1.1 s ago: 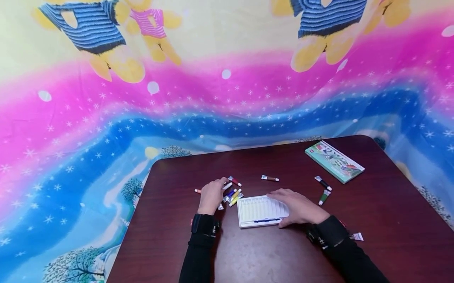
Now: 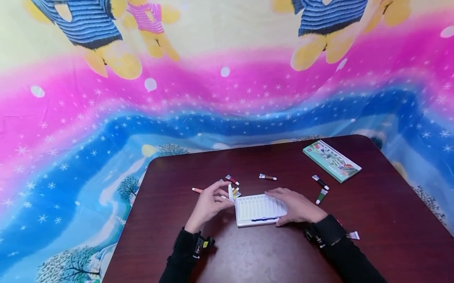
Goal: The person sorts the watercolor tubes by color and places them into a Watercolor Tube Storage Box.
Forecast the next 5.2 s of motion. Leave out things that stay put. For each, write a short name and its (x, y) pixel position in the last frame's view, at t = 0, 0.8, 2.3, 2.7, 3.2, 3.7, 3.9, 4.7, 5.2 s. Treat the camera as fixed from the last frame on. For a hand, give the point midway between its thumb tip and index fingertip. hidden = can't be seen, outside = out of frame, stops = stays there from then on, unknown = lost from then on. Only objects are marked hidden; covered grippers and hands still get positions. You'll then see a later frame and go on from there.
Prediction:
white paint tube: (231, 192) (238, 203) (240, 208) stops
lemon yellow paint tube: (236, 195) hidden (233, 194) (232, 197) (232, 195) (231, 187) (232, 186) (219, 176) (211, 177)
ochre yellow paint tube: (236, 191) (236, 191) hidden (230, 186) (223, 184) stops
left hand: (233, 194) (241, 205) (236, 196) (231, 198) (231, 199) (228, 190) (228, 185) (217, 175) (210, 171)

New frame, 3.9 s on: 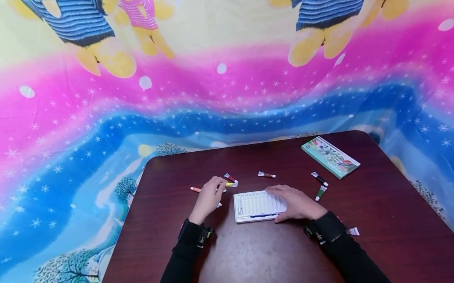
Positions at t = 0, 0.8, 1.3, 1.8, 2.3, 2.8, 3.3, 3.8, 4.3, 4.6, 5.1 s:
lemon yellow paint tube: (231, 185) (218, 175) (209, 177) (209, 182) (209, 177) (219, 183) (223, 185) (226, 186) (238, 195) (241, 200) (244, 203)
left hand: (226, 184) (215, 174) (208, 171) (204, 167) (215, 171) (223, 177) (228, 180) (232, 182) (243, 196) (246, 199) (247, 202)

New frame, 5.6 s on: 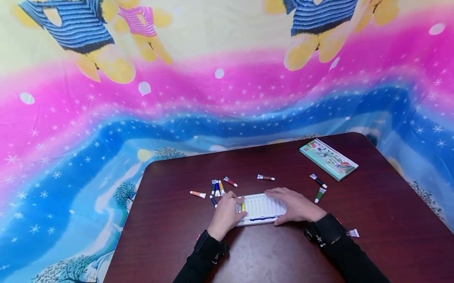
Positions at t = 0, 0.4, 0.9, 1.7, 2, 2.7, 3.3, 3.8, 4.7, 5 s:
ochre yellow paint tube: (221, 187) (221, 187) (221, 187) (221, 187) (221, 187) (222, 186) (223, 185) (225, 184) (228, 181) (229, 178)
left hand: (247, 206) (246, 207) (249, 207) (230, 191) (224, 185) (222, 187) (224, 183) (226, 181) (230, 180) (231, 177)

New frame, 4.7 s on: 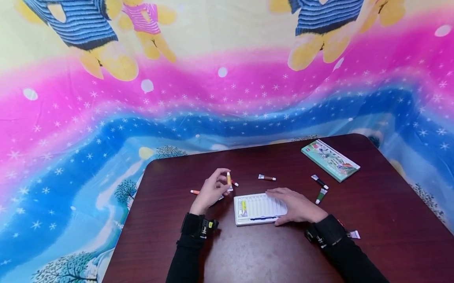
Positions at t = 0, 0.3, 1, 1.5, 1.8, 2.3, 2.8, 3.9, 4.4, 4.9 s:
ochre yellow paint tube: (229, 180) (231, 177) (232, 175) (244, 199) (246, 203) stops
left hand: (231, 179) (233, 176) (233, 174) (243, 197) (247, 204) (250, 205) (250, 204) (247, 210) stops

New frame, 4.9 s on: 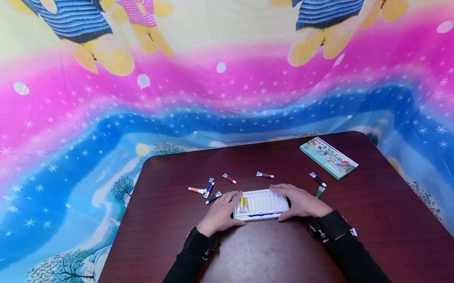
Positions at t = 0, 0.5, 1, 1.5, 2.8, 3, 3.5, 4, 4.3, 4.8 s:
orange paint tube: (196, 189) (198, 192) (199, 194) (196, 192) (213, 178) (220, 181) (248, 199) stops
left hand: (245, 208) (215, 185) (200, 195) (199, 195) (217, 175) (224, 179) (251, 197) (251, 201) stops

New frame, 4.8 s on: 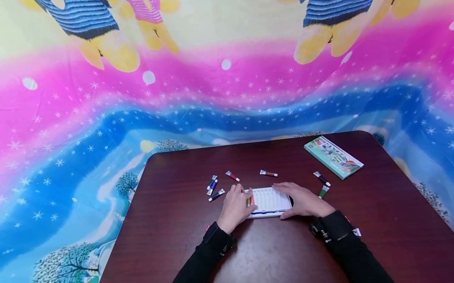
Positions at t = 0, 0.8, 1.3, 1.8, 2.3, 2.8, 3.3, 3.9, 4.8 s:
red paint tube: (233, 176) (232, 177) (230, 176) (237, 181) (242, 185) (241, 182) (241, 181) (262, 191) (260, 188)
left hand: (256, 200) (233, 182) (232, 176) (240, 181) (244, 185) (242, 183) (242, 182) (254, 193) (265, 188)

